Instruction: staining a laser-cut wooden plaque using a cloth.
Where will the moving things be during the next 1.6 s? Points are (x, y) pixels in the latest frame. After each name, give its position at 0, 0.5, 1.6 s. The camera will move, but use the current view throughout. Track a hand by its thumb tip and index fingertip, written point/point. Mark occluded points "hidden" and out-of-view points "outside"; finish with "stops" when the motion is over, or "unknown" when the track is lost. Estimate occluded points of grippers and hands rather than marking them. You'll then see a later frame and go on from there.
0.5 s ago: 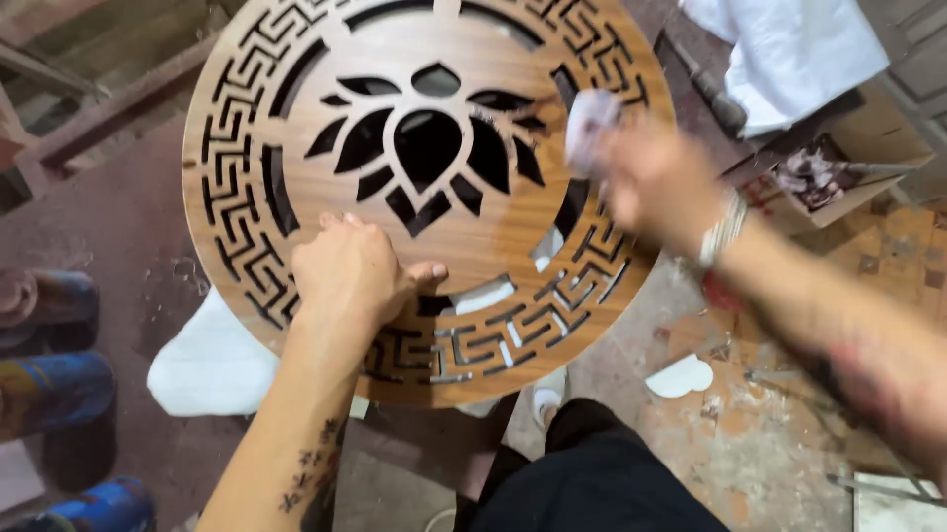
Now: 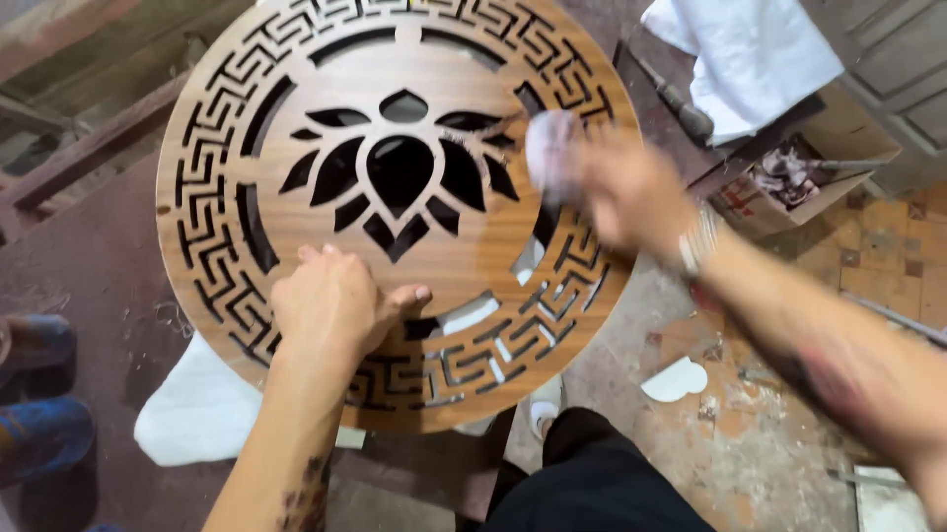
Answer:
round laser-cut wooden lotus plaque: (400, 180) (416, 185) (424, 164)
small stained cloth wad: (553, 152) (584, 296) (523, 366)
left hand: (420, 287)/(334, 253) (426, 290)/(332, 246) (460, 267)/(381, 277)
right hand: (588, 180)/(555, 174) (625, 304)/(601, 283) (579, 367)/(539, 357)

